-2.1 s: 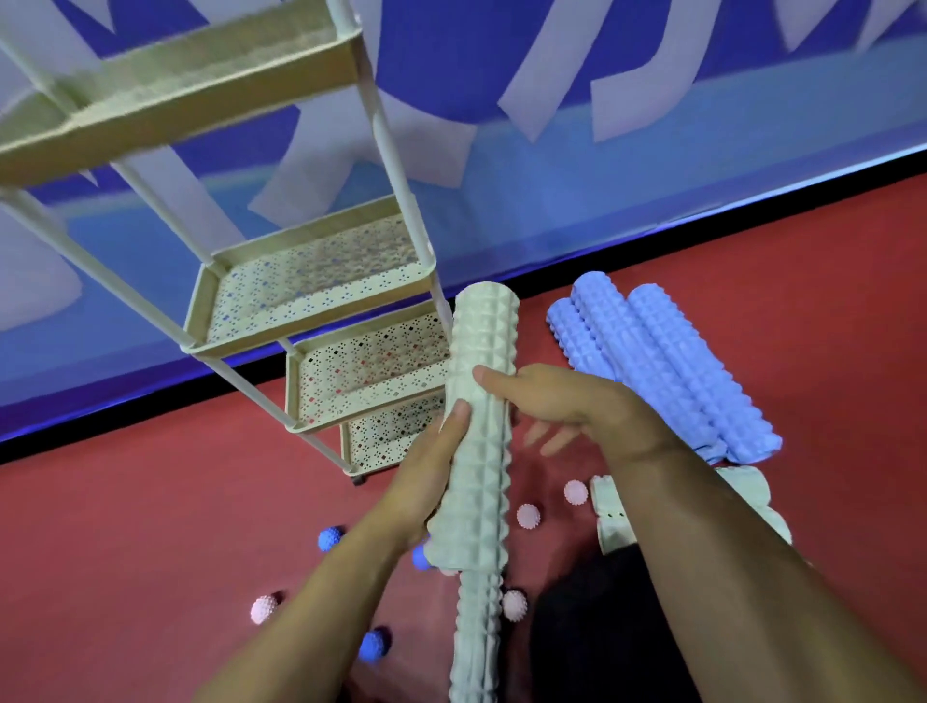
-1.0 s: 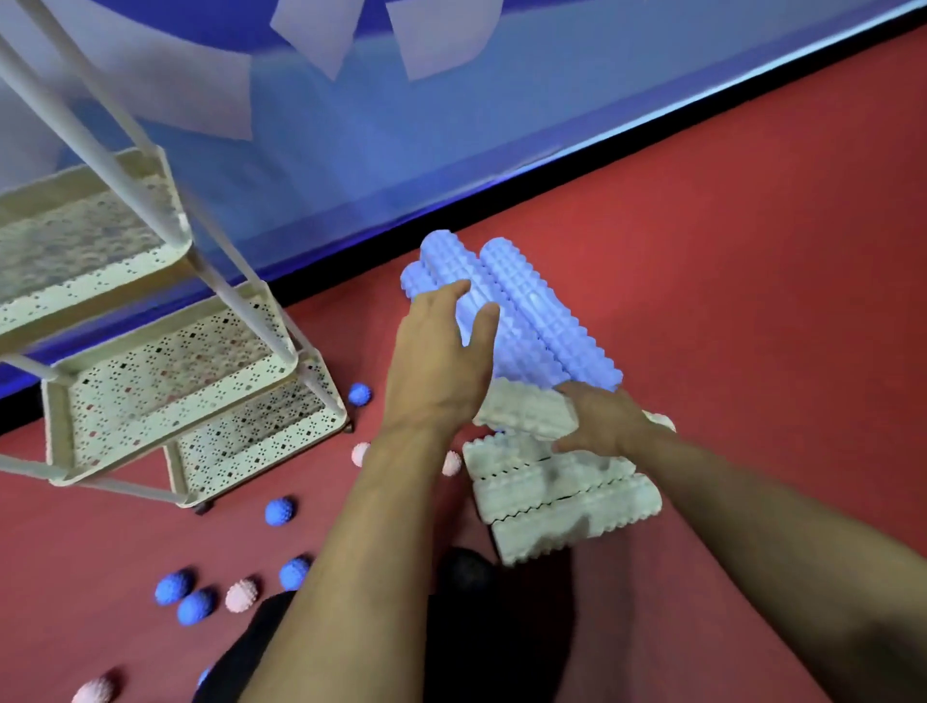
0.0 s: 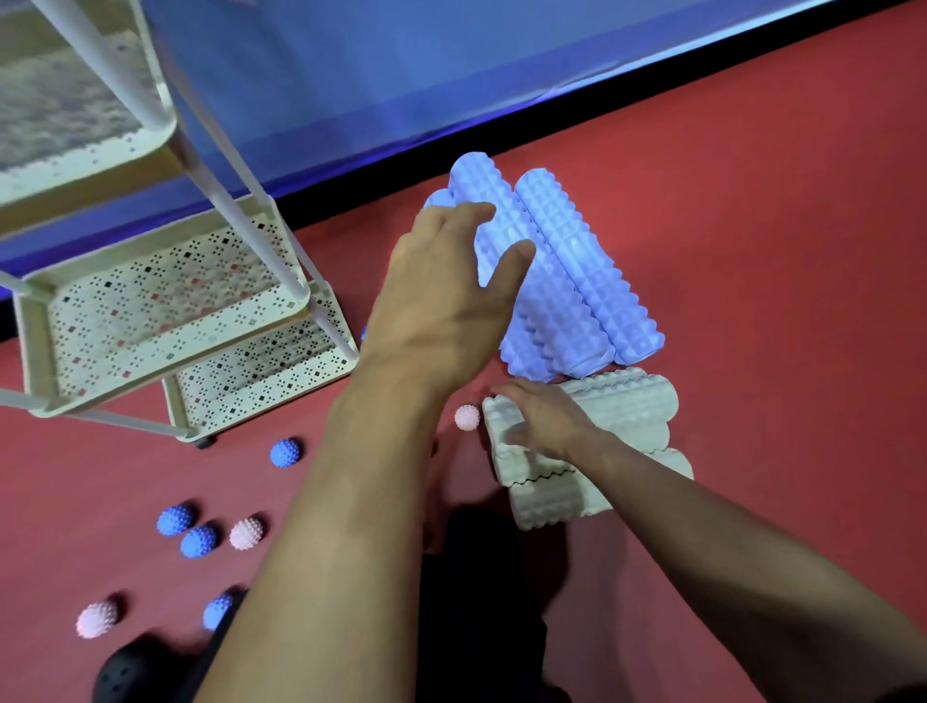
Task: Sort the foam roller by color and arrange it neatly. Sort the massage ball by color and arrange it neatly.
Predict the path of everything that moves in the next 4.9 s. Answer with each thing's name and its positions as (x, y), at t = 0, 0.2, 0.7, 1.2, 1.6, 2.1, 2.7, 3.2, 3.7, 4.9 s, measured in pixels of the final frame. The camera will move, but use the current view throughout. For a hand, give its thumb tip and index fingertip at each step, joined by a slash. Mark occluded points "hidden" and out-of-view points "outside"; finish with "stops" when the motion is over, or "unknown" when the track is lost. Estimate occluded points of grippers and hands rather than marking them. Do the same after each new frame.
pale green foam roller: hidden hidden (368, 536) (384, 509) (435, 386) (626, 316) (674, 391) (619, 483) (608, 466) (616, 654)
left hand: (527, 238)/(494, 201) (468, 248)/(435, 216) (386, 280)/(364, 255) (398, 253)/(373, 225) (483, 275)/(435, 240) (571, 387)/(515, 293) (637, 418)/(582, 342) (656, 336)/(609, 264) (661, 307)/(603, 242) (145, 519)/(124, 403)
right hand: (508, 438)/(495, 386) (433, 478)/(425, 434) (353, 535)/(370, 530) (359, 494)/(390, 481) (490, 335)/(509, 325) (728, 278)/(676, 276) (641, 373)/(623, 363) (599, 453)/(595, 468) (589, 450)/(586, 469) (340, 403)/(345, 345)

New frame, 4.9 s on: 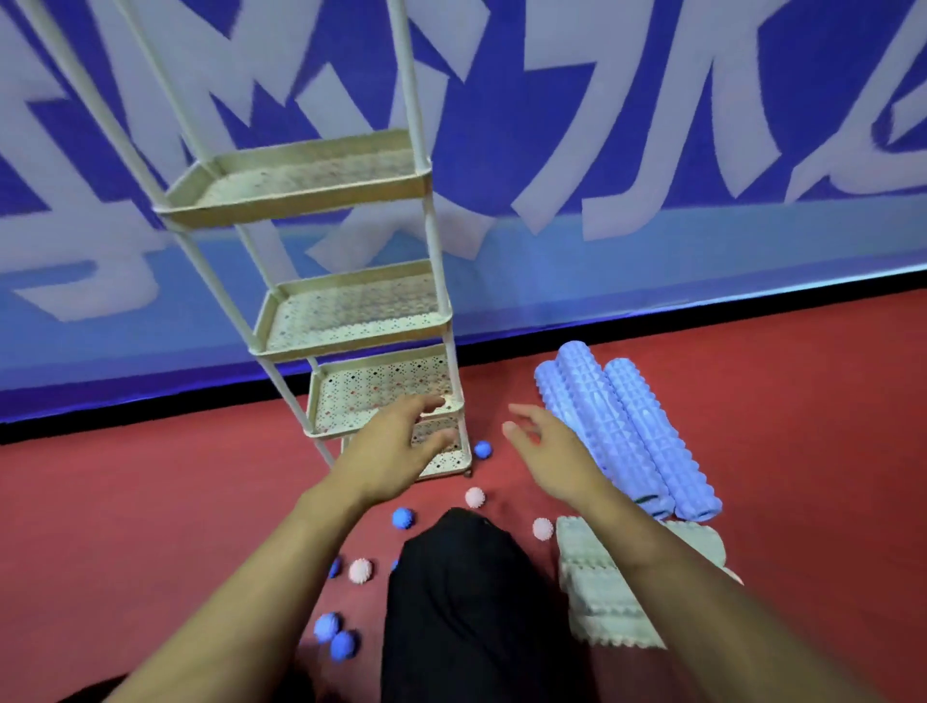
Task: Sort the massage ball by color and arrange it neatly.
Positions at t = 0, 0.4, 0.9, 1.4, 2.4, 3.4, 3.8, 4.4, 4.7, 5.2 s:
blue spiky massage ball: (327, 628) (327, 628) (327, 628) (327, 628) (316, 613) (316, 541) (295, 469) (366, 484) (403, 520) (416, 539)
blue spiky massage ball: (343, 645) (343, 645) (343, 645) (343, 645) (343, 645) (373, 557) (397, 474) (437, 490) (434, 518) (437, 540)
left hand: (454, 431)/(444, 402) (298, 495)/(290, 451) (279, 540)/(273, 517) (313, 597)/(302, 594) (330, 606)/(310, 621) (326, 541)/(312, 541) (311, 470)/(290, 469) (376, 489)/(365, 484) (408, 529)/(403, 517) (405, 552)/(402, 537)
right hand: (506, 426)/(507, 409) (362, 469)/(372, 434) (316, 520)/(322, 484) (321, 513)/(317, 482) (367, 538)/(372, 516) (364, 567)/(373, 556) (392, 488)/(398, 469) (434, 497)/(437, 489) (433, 524)/(435, 519) (432, 551)/(437, 535)

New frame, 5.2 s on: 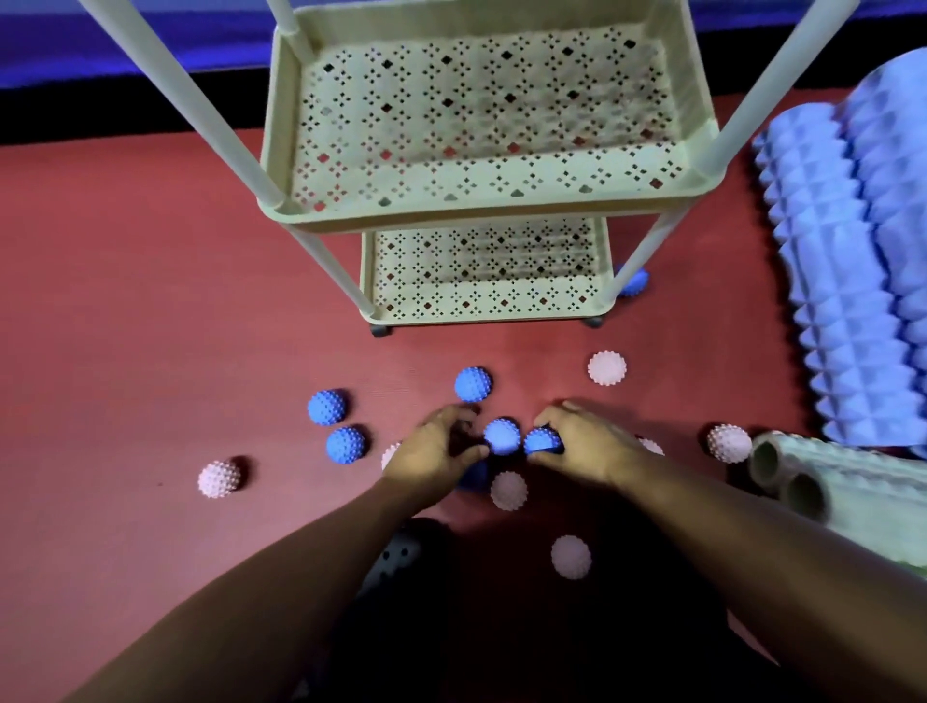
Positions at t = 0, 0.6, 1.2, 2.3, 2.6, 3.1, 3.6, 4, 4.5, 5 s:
blue spiky massage ball: (472, 384) (472, 384) (472, 384) (472, 384) (472, 384) (473, 385) (485, 381) (509, 394) (511, 400) (510, 402)
blue spiky massage ball: (327, 406) (327, 406) (327, 406) (327, 406) (327, 406) (337, 402) (347, 397) (429, 420) (443, 436) (446, 440)
blue spiky massage ball: (345, 445) (345, 445) (345, 445) (541, 380) (544, 412) hidden hidden hidden (541, 409) (541, 409)
pink spiky massage ball: (219, 478) (231, 471) (300, 467) (450, 404) (471, 425) stops
pink spiky massage ball: (391, 457) (391, 457) (391, 457) (391, 457) (391, 457) (391, 457) (391, 457) (391, 440) (390, 420) (390, 400)
left hand: (483, 452)/(475, 419) (255, 491)/(240, 461) (304, 435)/(304, 453) (463, 403)/(465, 384) (483, 428)/(463, 410) (363, 399)/(361, 375) (359, 403)/(346, 380) (436, 432)/(427, 409) (453, 460)/(438, 421) (401, 401)/(392, 393)
right hand: (529, 456)/(536, 424) (483, 426)/(486, 383) (475, 432)/(474, 391) (517, 403)/(529, 370) (534, 429)/(540, 398) (486, 397)/(470, 369) (482, 403)/(468, 379) (505, 403)/(500, 371) (510, 413)/(498, 373) (592, 385)/(589, 361)

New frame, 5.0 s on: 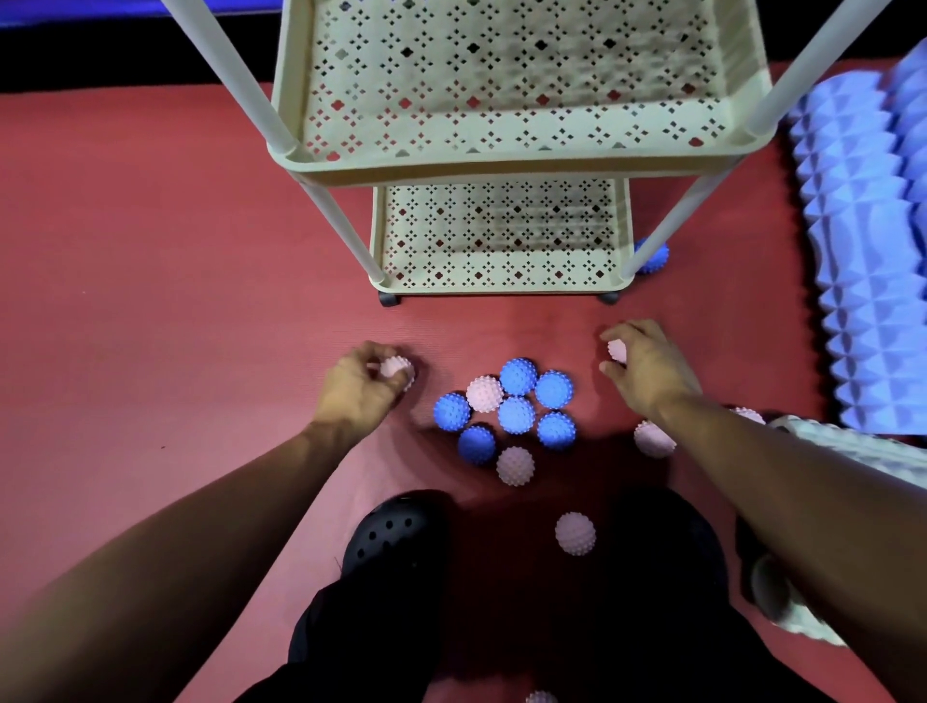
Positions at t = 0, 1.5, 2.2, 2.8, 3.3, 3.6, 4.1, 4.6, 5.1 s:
pink spiky massage ball: (397, 371) (461, 379) stops
pink spiky massage ball: (575, 533) (575, 533) (574, 533) (574, 525) (582, 470) (577, 466) (596, 417) stops
pink spiky massage ball: (540, 697) (540, 697) outside (544, 686) (545, 427) (488, 324) (491, 357) stops
pink spiky massage ball: (618, 349) (596, 382) stops
left hand: (408, 373)/(399, 364) (550, 599)/(550, 572) outside/(552, 686) (540, 692)/(550, 655) (542, 438)/(526, 422) (493, 325)/(482, 311) (490, 367)/(489, 346) (491, 371)/(484, 347) (563, 385)/(562, 355)
right hand: (604, 363)/(602, 338) (572, 528)/(568, 496) (569, 552)/(559, 513) (573, 539)/(567, 506) (574, 470)/(591, 458) (570, 464)/(591, 460) (589, 422)/(600, 400) (619, 402)/(618, 391) (724, 442)/(710, 399)

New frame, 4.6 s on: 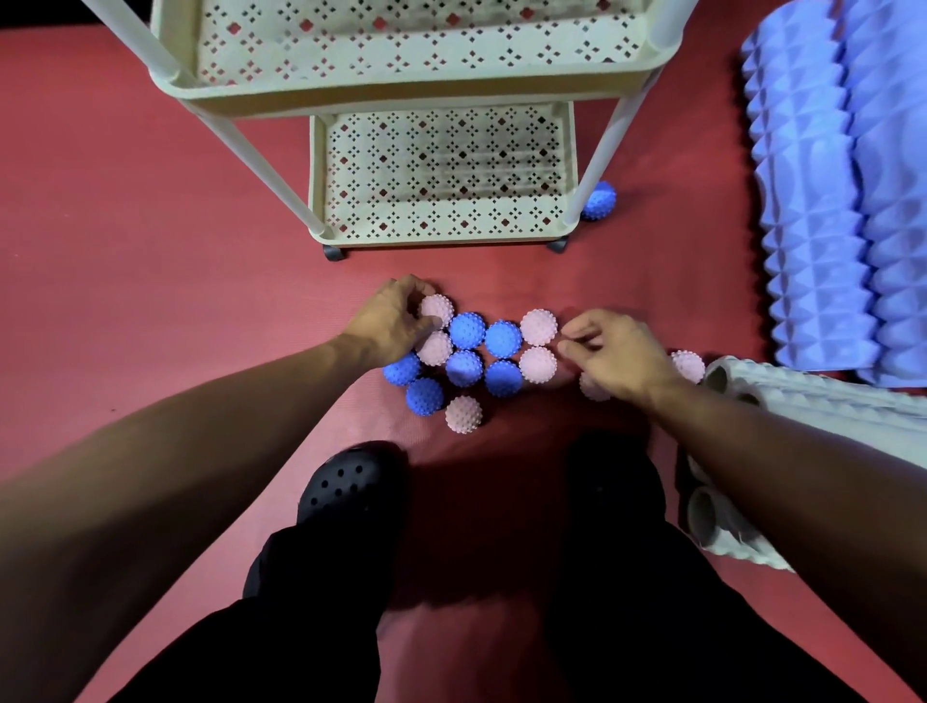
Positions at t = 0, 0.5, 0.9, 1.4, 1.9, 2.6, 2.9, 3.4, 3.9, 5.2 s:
blue spiky massage ball: (598, 200) (598, 200) (598, 200) (598, 200) (598, 200) (598, 200) (598, 200) (611, 247) (553, 280) (532, 303)
pink spiky massage ball: (594, 386) (594, 386) (594, 386) (594, 386) (597, 383) (572, 348) stops
pink spiky massage ball: (687, 367) (675, 365) (670, 378) (549, 327) (495, 292) (496, 301) stops
left hand: (438, 322)/(431, 298) (504, 331)/(504, 301) (519, 345)/(520, 318) (547, 354)/(545, 305) (501, 303)/(482, 268) (500, 307)/(498, 275) (506, 295)/(497, 263) (490, 284)/(476, 257) (426, 277)/(415, 265) (450, 299)/(427, 265)
right hand: (562, 347)/(560, 337) (663, 383)/(654, 343) (663, 382)/(660, 362) (555, 318)/(558, 298) (586, 396)/(598, 368) (577, 333)/(586, 320) (602, 262)/(612, 209) (587, 281)/(604, 234) (540, 295)/(557, 267) (554, 298)/(556, 252)

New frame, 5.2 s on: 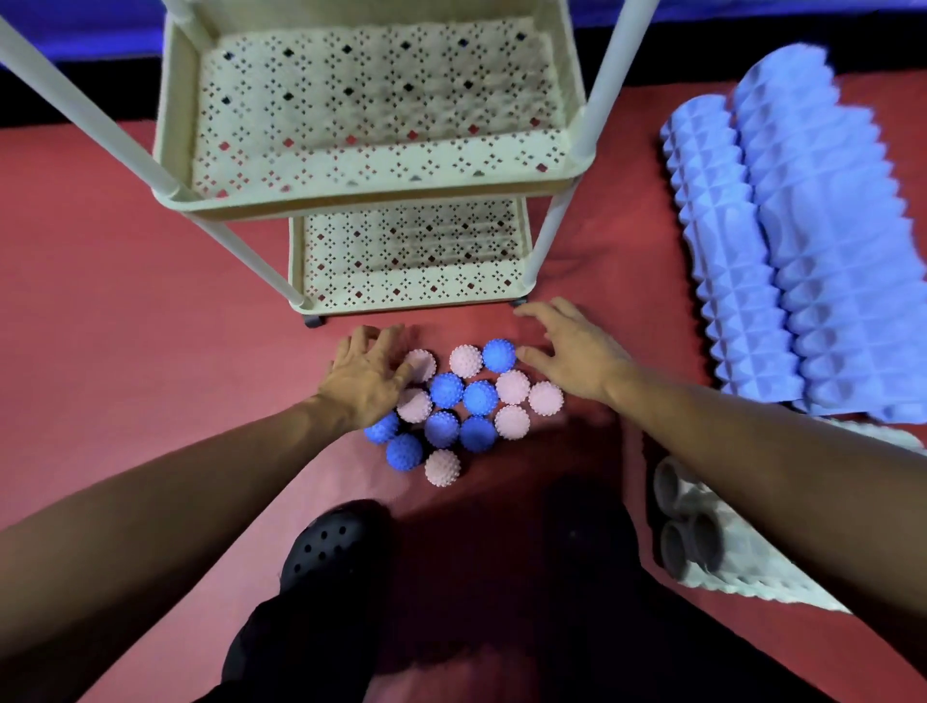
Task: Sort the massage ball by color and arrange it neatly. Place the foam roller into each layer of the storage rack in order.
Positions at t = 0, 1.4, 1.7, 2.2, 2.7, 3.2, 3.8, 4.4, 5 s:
blue foam roller: (833, 232) (833, 232) (833, 232) (808, 234) (797, 221) (829, 221) outside (784, 349) (535, 335)
left hand: (423, 361)/(401, 329) outside outside/(872, 222) outside/(858, 256) (875, 295)/(796, 251) outside/(843, 208) unknown
right hand: (517, 354)/(517, 313) (919, 405)/outside (891, 350)/(867, 360) (897, 347)/(883, 381) (804, 357)/(905, 368) (890, 317)/outside unknown

